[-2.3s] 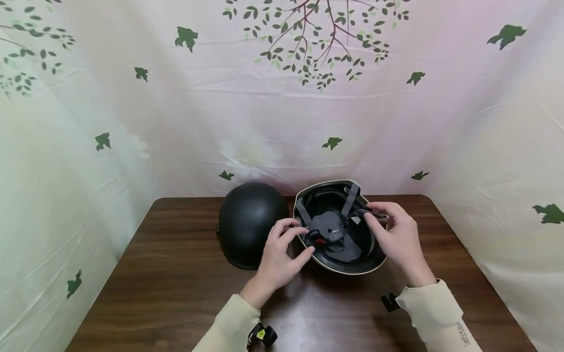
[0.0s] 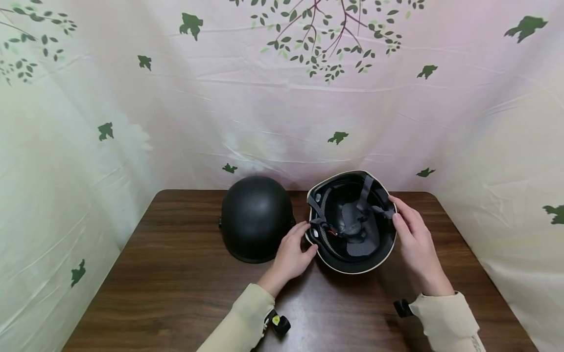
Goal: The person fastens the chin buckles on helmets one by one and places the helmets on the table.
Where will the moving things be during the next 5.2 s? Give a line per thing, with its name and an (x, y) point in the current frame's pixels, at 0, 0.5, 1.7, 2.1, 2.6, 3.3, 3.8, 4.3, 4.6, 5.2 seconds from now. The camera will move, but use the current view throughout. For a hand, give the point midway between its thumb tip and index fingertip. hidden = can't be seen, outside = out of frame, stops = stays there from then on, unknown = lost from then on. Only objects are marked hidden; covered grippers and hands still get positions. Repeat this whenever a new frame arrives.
cream helmet with chin strap: (352, 222) (350, 219) (351, 217) (352, 217) (353, 215) (349, 216) (347, 215) (349, 213) (356, 210) (354, 213)
left hand: (317, 236) (321, 237) (339, 223) (368, 203) (379, 205) (379, 212) (370, 210) (355, 205) (343, 201) (328, 197)
right hand: (399, 206) (386, 201) (379, 209) (383, 208) (385, 208) (383, 209) (379, 207) (372, 208) (378, 206) (382, 204)

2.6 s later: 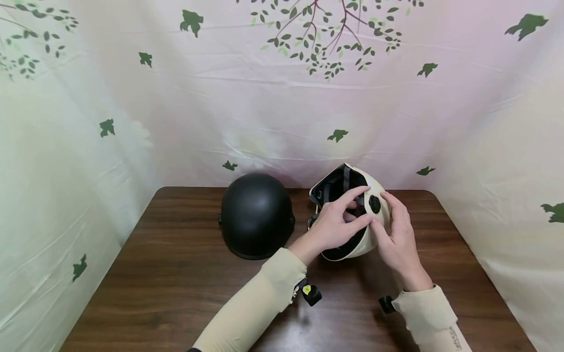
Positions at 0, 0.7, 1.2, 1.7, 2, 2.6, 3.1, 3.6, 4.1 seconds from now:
left hand: (378, 203) (378, 209) (369, 207) (354, 203) (342, 199) (327, 194) stops
right hand: (383, 206) (382, 207) (377, 205) (371, 205) (377, 204) stops

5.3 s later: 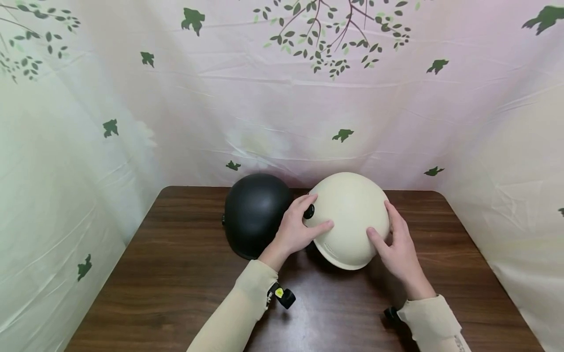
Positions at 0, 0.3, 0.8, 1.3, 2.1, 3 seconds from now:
left hand: (328, 209) (328, 212) (329, 210) (331, 211) (329, 216) (314, 251)
right hand: (383, 216) (380, 216) (375, 219) (374, 220) (371, 222) (370, 222)

